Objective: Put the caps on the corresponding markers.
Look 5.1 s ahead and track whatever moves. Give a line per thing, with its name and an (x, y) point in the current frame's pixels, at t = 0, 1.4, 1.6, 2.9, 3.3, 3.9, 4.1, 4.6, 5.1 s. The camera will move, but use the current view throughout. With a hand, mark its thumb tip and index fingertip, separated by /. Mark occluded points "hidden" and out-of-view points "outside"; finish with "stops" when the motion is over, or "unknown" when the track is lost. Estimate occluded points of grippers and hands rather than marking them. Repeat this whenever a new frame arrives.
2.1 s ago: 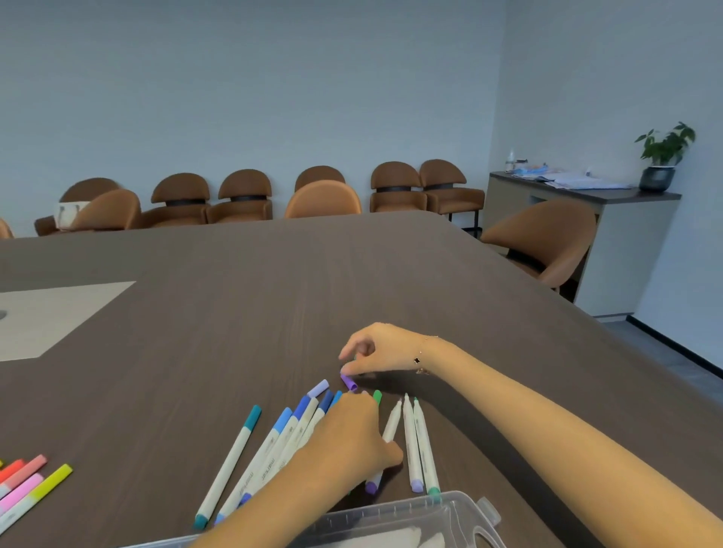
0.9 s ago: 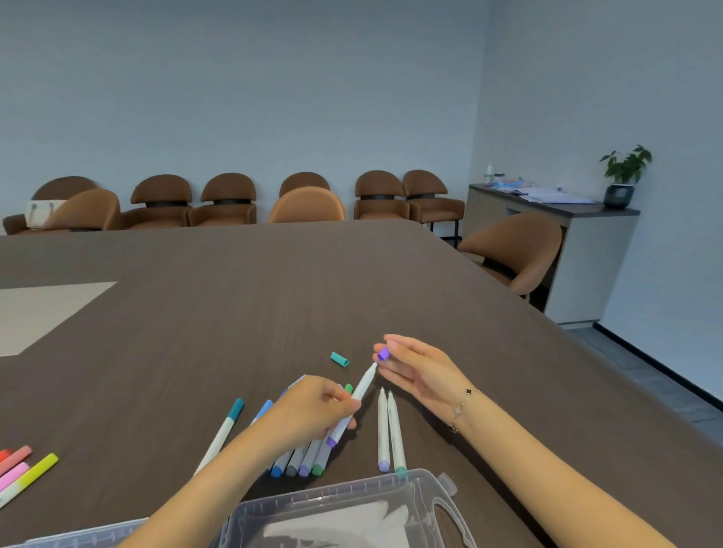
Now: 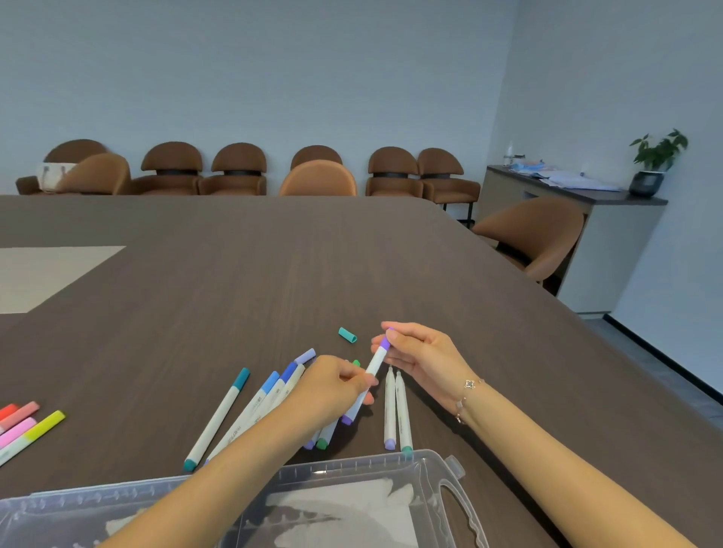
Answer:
white marker with purple end: (366, 382) (354, 414) stops
purple marker cap: (385, 342) (364, 366) stops
white marker with lavender end: (390, 410) (284, 376) (278, 362) (378, 388) (379, 400) (373, 405) stops
lavender marker cap: (305, 356) (304, 358) (310, 339) (388, 344) (386, 369) stops
white marker with teal end: (403, 414) (403, 414) (403, 414) (403, 414) (403, 414) (418, 392) (355, 374) (332, 377) (366, 388)
teal marker cap: (348, 334) (348, 334) (348, 334) (348, 334) (348, 334) (348, 334) (348, 334) (376, 317) (397, 330)
left hand: (372, 367)/(372, 375) (288, 377)/(265, 385) (285, 363)/(273, 379) (381, 386)/(379, 391) (393, 390)/(369, 419) (421, 383)/(399, 394) (366, 356)/(346, 381) (344, 371)/(335, 381) (381, 377)/(373, 387)
right hand: (388, 332)/(377, 324) (300, 349)/(295, 349) (307, 338)/(305, 338) (389, 327)/(382, 333) (433, 306)/(422, 295) (451, 318)/(434, 316) (391, 308)/(382, 308) (374, 306)/(370, 304) (400, 316)/(388, 312)

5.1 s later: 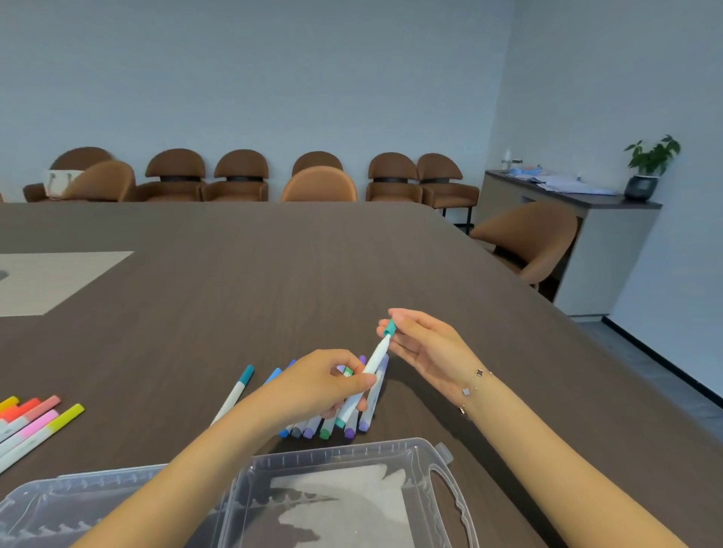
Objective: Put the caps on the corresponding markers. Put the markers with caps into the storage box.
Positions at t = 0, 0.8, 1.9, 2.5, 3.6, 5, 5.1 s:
white marker with teal end: (363, 381) (378, 390) (392, 394) stops
teal marker cap: (391, 328) (389, 347) (393, 362) stops
white marker with lemon yellow cap: (37, 440) (37, 440) (37, 440) (37, 440) (37, 440) outside outside
left hand: (376, 370)/(369, 380) (386, 379)/(388, 394) (118, 373)/(136, 374) outside outside outside outside
right hand: (394, 314)/(383, 312) (388, 330)/(382, 330) (384, 348)/(375, 355) (182, 415)/(175, 427) (114, 420)/(106, 438) (34, 418)/(53, 428) (38, 410)/(54, 425)

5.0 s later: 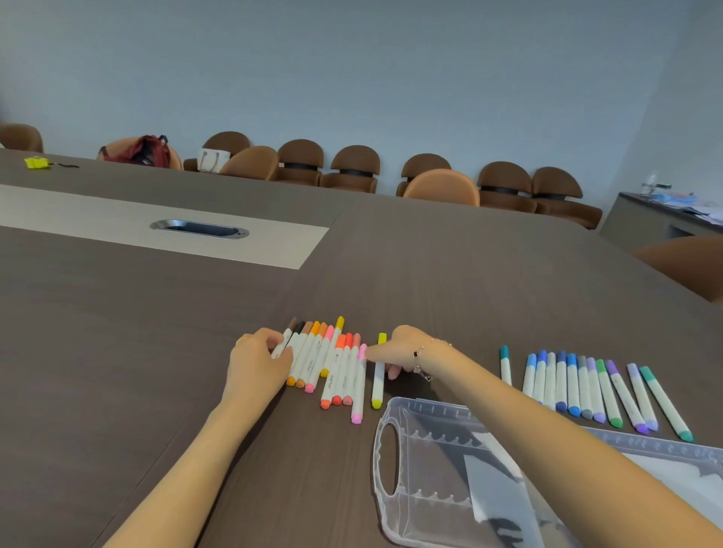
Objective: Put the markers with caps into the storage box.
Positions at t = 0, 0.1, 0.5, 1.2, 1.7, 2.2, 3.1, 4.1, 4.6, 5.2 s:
white marker with light pink cap: (359, 384) (359, 384) (359, 384) (359, 384) (359, 384) (398, 360) (423, 382) (410, 477) (405, 470) (405, 470)
white marker with hot pink cap: (320, 359) (320, 359) (320, 359) (320, 359) (320, 359) (320, 359) (320, 359) (320, 359) (320, 359) (353, 350)
white marker with salmon cap: (351, 369) (351, 369) (351, 369) (371, 367) (378, 351) (382, 340) stops
white marker with lemon yellow cap: (380, 371) (383, 367) (402, 358) (409, 357) stops
left hand: (284, 345)/(282, 336) (289, 345)/(286, 337) (307, 345)/(305, 336) (363, 402)/(343, 339) (374, 388)/(365, 351) (317, 324)/(324, 319) (336, 333)/(342, 330) (418, 516)/(420, 395) (328, 336)/(333, 339) (354, 360)/(347, 370)
right hand: (364, 350)/(382, 360) (369, 344)/(385, 358) (394, 337)/(407, 354) (359, 359)/(398, 368) (371, 358)/(408, 368) (386, 349)/(403, 356) (408, 357)/(428, 384) (396, 445)/(408, 469) (413, 376)/(425, 408) (378, 326)/(388, 333)

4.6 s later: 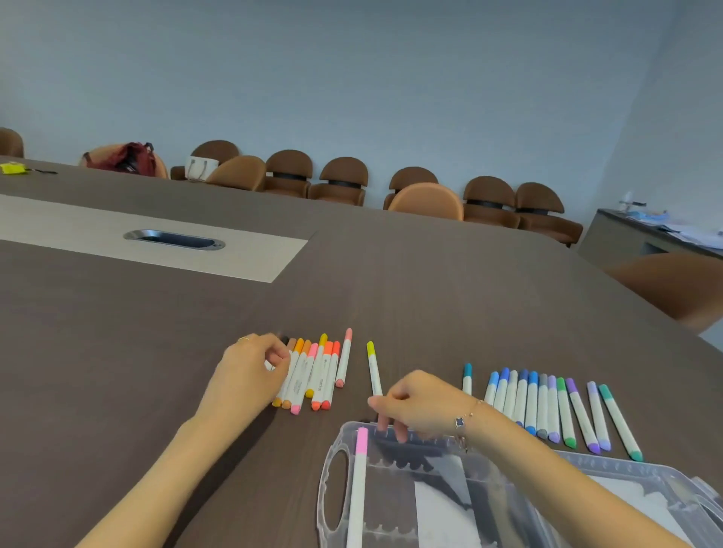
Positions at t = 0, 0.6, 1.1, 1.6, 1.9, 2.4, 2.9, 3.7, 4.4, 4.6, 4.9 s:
white marker with hot pink cap: (304, 379) (308, 372) (310, 366) (380, 425) (378, 499) (372, 514) (372, 505) stops
white marker with salmon cap: (345, 357) (345, 357) (345, 357) (345, 357) (345, 357) (355, 354) (323, 329) (399, 444) (391, 503) stops
left hand: (287, 354)/(292, 357) (314, 378)/(307, 388) (310, 383)/(292, 392) (300, 354)/(299, 362) (323, 355)/(324, 358) (355, 358)/(341, 367) (325, 327)/(316, 345) (376, 419)/(370, 453) (318, 377)/(317, 377) (326, 371)/(323, 367) (347, 368)/(334, 372)
right hand: (368, 396)/(378, 429) (344, 342)/(352, 350) (348, 325)/(354, 345) (371, 392)/(373, 419) (362, 461)/(379, 474) (353, 485)/(371, 501) (356, 477)/(370, 496) (402, 408)/(414, 451) (377, 491)/(388, 506) (381, 493)/(389, 502) (379, 494)/(398, 510)

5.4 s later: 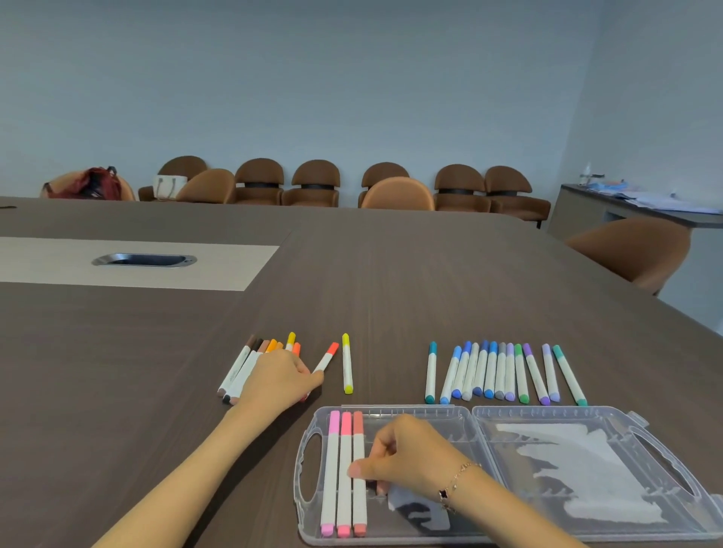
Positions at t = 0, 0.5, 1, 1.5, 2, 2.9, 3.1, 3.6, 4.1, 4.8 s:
white marker with red-orange cap: (295, 356) (291, 363) (302, 380) (368, 419) (373, 474) stops
white marker with red cap: (319, 369) (316, 375) (316, 375) (316, 375) (316, 375) (319, 374) (348, 382) (388, 434) (387, 462) (383, 467)
left hand: (319, 367)/(309, 388) (318, 356)/(295, 385) (309, 367)/(304, 380) (359, 387)/(354, 398) (273, 357)/(284, 373) (318, 373)/(315, 379) (343, 384)/(342, 388) (316, 373)/(313, 377) (269, 368)/(272, 367) (264, 369)/(267, 369)
right hand: (345, 464)/(365, 475) (347, 462)/(367, 474) (387, 397)/(388, 417) (370, 390)/(374, 418) (363, 444)/(375, 463) (367, 389)/(372, 410) (370, 355)/(364, 377) (387, 410)/(404, 440) (376, 434)/(404, 460) (375, 447)/(401, 470)

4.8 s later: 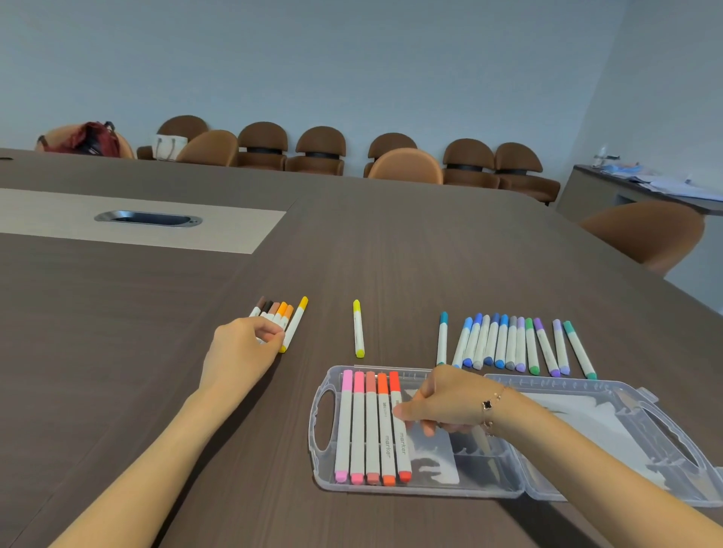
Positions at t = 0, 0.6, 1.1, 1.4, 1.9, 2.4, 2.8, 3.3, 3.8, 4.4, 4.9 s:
white marker with lemon yellow cap: (358, 329) (358, 329) (358, 329) (361, 327) (384, 338) (422, 403) (411, 423) (414, 426) stops
white marker with golden yellow cap: (294, 324) (303, 316) (314, 322) (337, 314) (337, 314) (337, 314) (337, 314) (321, 331) (418, 355) (481, 359) (480, 419)
white marker with light orange cap: (284, 321) (284, 321) (295, 322) (286, 340) stops
left hand: (276, 330)/(279, 330) (303, 327)/(290, 324) (296, 337)/(285, 348) (360, 311)/(335, 329) (387, 334)/(380, 344) (355, 328)/(352, 345) (281, 328)/(283, 326) (302, 330)/(289, 327) (362, 347)/(358, 353) (417, 429)/(419, 381) (420, 448)/(420, 382)
right hand: (389, 408)/(415, 430) (388, 410)/(407, 431) (388, 408)/(416, 427) (389, 408)/(415, 427) (428, 337)/(422, 358) (411, 364)/(423, 400) (395, 410)/(418, 432) (398, 419)/(430, 426) (416, 324)/(411, 341) (457, 326)/(455, 358) (435, 376)/(455, 411)

